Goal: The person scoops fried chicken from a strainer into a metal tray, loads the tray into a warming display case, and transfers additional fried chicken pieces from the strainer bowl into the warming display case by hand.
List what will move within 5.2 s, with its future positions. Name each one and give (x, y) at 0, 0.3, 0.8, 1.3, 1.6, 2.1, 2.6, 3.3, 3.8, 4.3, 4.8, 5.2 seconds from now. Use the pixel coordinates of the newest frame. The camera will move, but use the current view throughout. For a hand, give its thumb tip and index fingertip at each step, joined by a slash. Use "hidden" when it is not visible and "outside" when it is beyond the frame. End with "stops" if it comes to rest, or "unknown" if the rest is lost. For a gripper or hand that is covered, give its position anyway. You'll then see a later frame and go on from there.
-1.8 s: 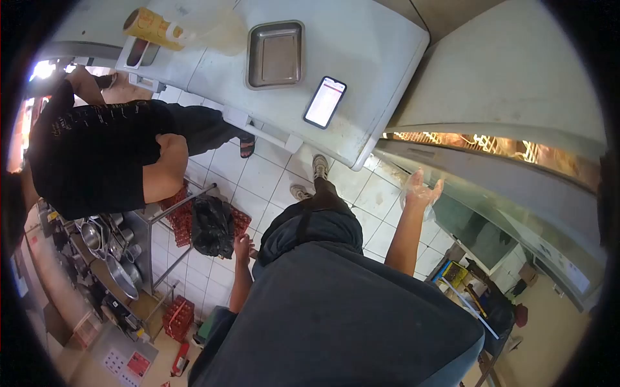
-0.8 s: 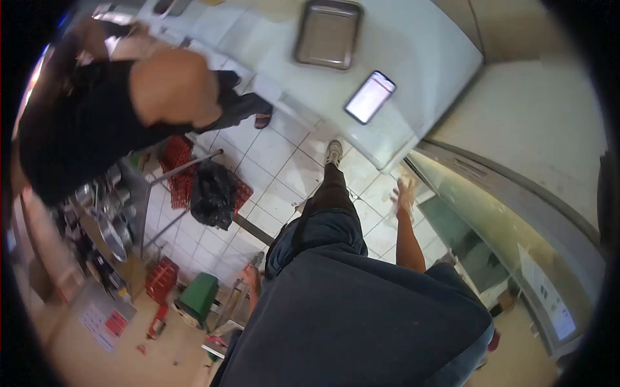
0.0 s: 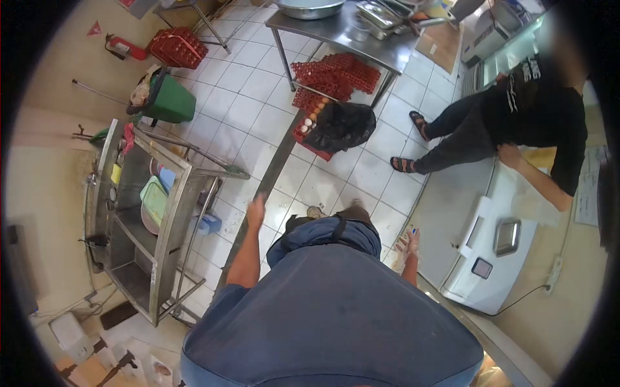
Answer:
left hand: (261, 197)/(264, 204) (59, 69)/(80, 30) unknown
right hand: (409, 230)/(417, 230) (384, 198)/(399, 199) (229, 30)/(241, 22) (206, 10)/(218, 5) outside outside outside outside outside outside outside outside

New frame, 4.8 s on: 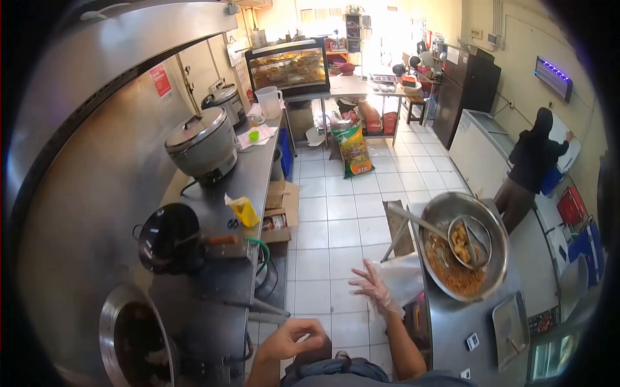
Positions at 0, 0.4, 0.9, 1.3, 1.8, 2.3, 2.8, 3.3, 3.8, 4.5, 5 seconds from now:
left hand: (321, 348)/(325, 343) (287, 178)/(292, 184) (309, 125)/(308, 125) (298, 109)/(297, 112) (348, 85)/(345, 89) (338, 139)/(335, 141) (382, 109)/(382, 111) (402, 96)/(401, 97) (399, 95)/(400, 96) (403, 91)/(404, 92) (389, 83)/(390, 83)
right hand: (363, 286)/(366, 260) (344, 205)/(352, 198) (368, 136)/(375, 141) (370, 109)/(380, 116) (395, 112)/(406, 118) (411, 82)/(422, 88) (430, 81)/(440, 89) (441, 77)/(448, 84) (424, 66)/(429, 69) (402, 59)/(404, 60) (373, 45)/(371, 45)

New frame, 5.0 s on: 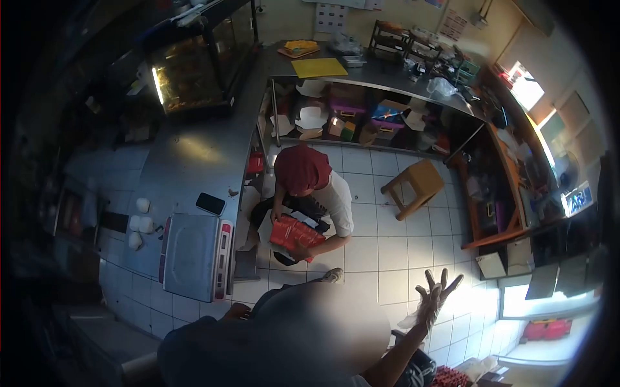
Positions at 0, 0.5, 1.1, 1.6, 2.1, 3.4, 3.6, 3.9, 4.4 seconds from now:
sliding glass display case door: hidden (223, 51) (223, 51) (223, 51) (220, 49) (239, 31) stops
left hand: (247, 301)/(248, 304) (386, 204)/(385, 208) (371, 162)/(368, 161) (294, 75)/(287, 76) (231, 53)/(216, 59) (237, 40)/(225, 43) (230, 35)/(220, 37) stops
right hand: (443, 281)/(463, 272) (479, 233)/(478, 232) (455, 114)/(449, 116) (395, 73)/(390, 78) (345, 42)/(340, 50) (287, 30)/(279, 38) (290, 30)/(283, 38) (296, 28)/(290, 35) (298, 27)/(292, 34)

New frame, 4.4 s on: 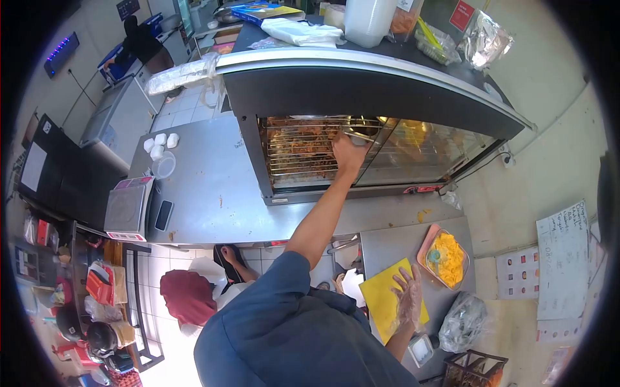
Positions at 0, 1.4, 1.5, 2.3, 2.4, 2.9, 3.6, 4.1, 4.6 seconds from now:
fried chicken piece: hidden (310, 131) (313, 130) (317, 138) (315, 137) (328, 143) stops
left hand: (369, 141)/(352, 134) (264, 339)/(263, 338) (262, 329)/(261, 328) (290, 344)/(290, 344) (295, 345)/(293, 345) (264, 322)/(264, 322) (271, 331)/(270, 330) (275, 333)/(273, 331) (271, 330)/(270, 328)
right hand: (413, 285)/(415, 267) (294, 135)/(308, 129) (297, 131)/(314, 131) (303, 143)/(309, 134) (301, 146)/(308, 134) (287, 173)/(291, 157) (295, 204)/(326, 157) (301, 204)/(336, 162) (310, 188)/(331, 163)

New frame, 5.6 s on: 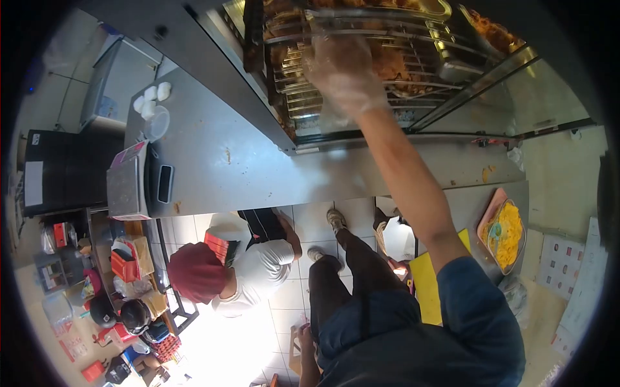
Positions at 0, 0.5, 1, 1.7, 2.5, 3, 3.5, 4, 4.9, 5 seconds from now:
fried chicken piece: (334, 41) (325, 46) (309, 63) (299, 75) hidden hidden hidden hidden hidden hidden
left hand: (309, 325)/(308, 322) (304, 339)/(303, 337) (305, 344)/(305, 341) (306, 341)/(305, 340) (301, 339)/(300, 337) (282, 349)/(281, 346) (301, 346)/(303, 345) (281, 357)/(278, 355) outside (194, 386)/outside
right hand: (309, 54)/(320, 36) (314, 49)/(318, 22) (296, 80)/(306, 49) (309, 80)/(323, 46) (289, 62)/(293, 44) (273, 101)/(266, 65) (322, 314)/(328, 251) (257, 319)/(242, 270) (157, 373)/(144, 350) (152, 366)/(142, 342)

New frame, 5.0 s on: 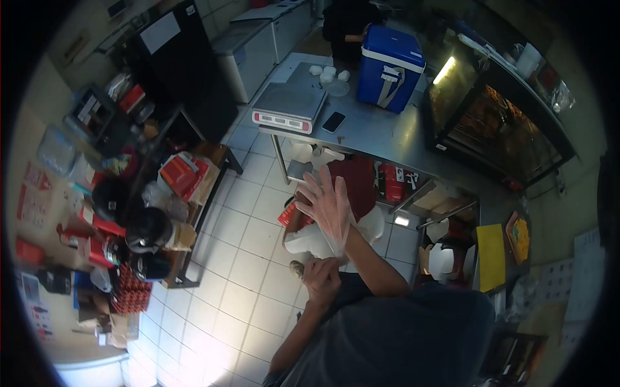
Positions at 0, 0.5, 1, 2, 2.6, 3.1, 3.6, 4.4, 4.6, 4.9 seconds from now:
left hand: (334, 263)/(337, 260) (203, 220)/(202, 215) (183, 222)/(181, 219) (222, 80)/(222, 82) (271, 19)/(272, 19) (292, 28)/(292, 29) (344, 22)/(343, 22) (409, 47)/(409, 49) (434, 54)/(435, 56) (457, 44)/(464, 47)
right hand: (344, 181)/(320, 168) (210, 142)/(218, 146) (173, 107)/(189, 104) (266, 24)/(281, 27) (299, 13)/(308, 18) (335, 0)/(344, 4) (361, 6)/(366, 14) (410, 32)/(414, 38) (413, 40)/(412, 45) (421, 45)/(415, 49)

